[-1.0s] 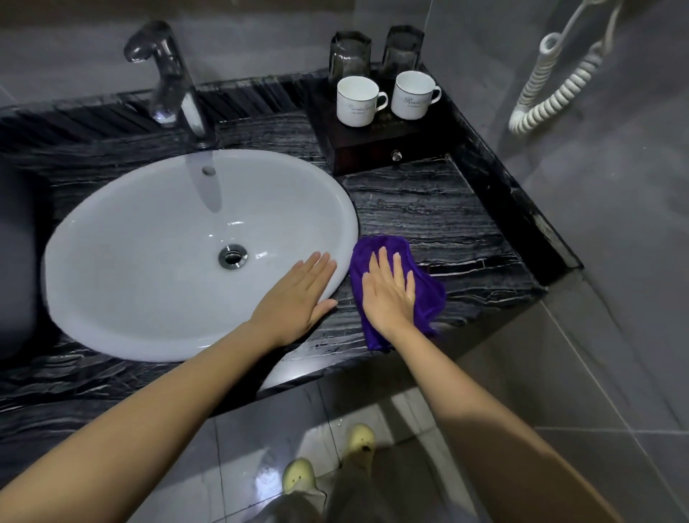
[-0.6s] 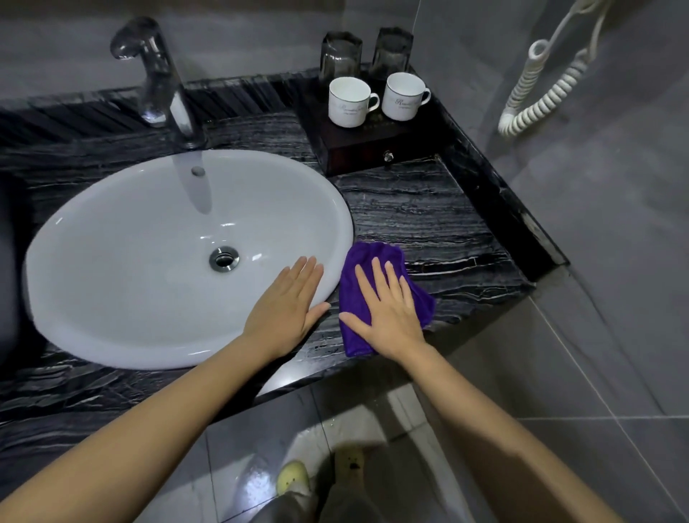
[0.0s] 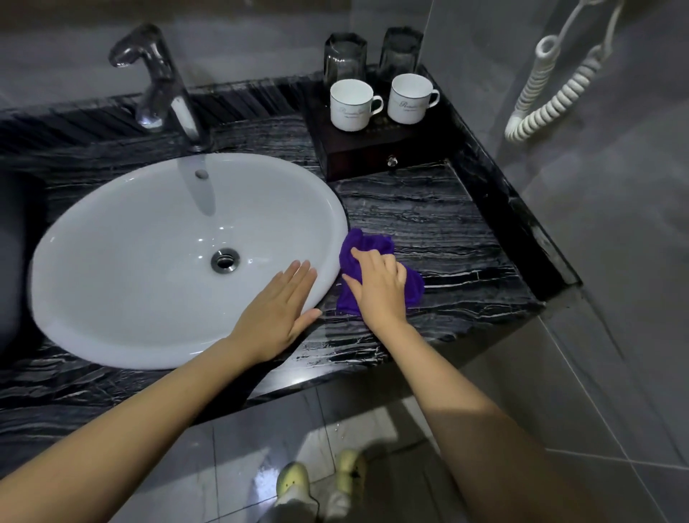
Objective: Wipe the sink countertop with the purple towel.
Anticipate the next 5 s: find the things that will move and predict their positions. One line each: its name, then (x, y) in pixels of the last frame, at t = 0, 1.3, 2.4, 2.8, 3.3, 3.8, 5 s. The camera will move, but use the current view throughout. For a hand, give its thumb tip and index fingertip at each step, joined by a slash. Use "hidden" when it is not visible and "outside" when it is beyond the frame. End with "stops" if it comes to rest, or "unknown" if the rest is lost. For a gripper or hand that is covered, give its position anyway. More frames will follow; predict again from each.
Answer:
purple towel: (377, 274) (461, 283) (399, 266) (373, 316) (293, 364) (250, 382) (129, 388)
left hand: (321, 307)/(311, 269) (324, 294)/(307, 265) (323, 293)/(306, 264) (283, 321)/(270, 276) (198, 349)/(194, 304) (184, 353)/(182, 303) (13, 457)/outside
right hand: (346, 272)/(356, 245) (436, 276)/(443, 252) (378, 263)/(365, 247) (346, 313)/(345, 284) (268, 364)/(301, 321) (219, 394)/(259, 351) (105, 437)/(103, 392)

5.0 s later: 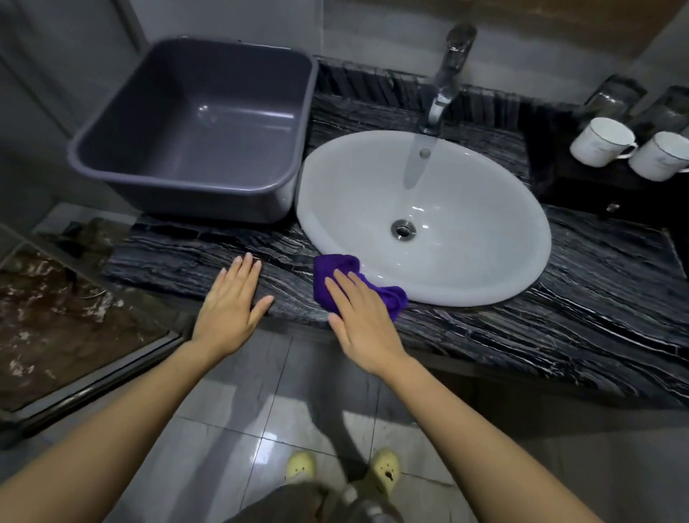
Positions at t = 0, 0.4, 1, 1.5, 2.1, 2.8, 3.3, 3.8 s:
purple towel: (353, 287) (270, 269) (255, 278) (232, 247) (238, 272) (244, 271) (248, 280) (249, 279)
left hand: (273, 294)/(253, 265) (231, 265)/(225, 240) (238, 261)/(232, 251) (196, 213)/(191, 195) (196, 262)/(184, 248) (201, 276)/(200, 254) (223, 263)/(208, 248) (201, 260)/(185, 235)
right hand: (330, 313)/(330, 282) (250, 294)/(243, 260) (260, 296)/(276, 277) (261, 257)/(252, 241) (254, 272)/(267, 241) (266, 288)/(260, 268) (262, 273)/(264, 241) (263, 272)/(266, 245)

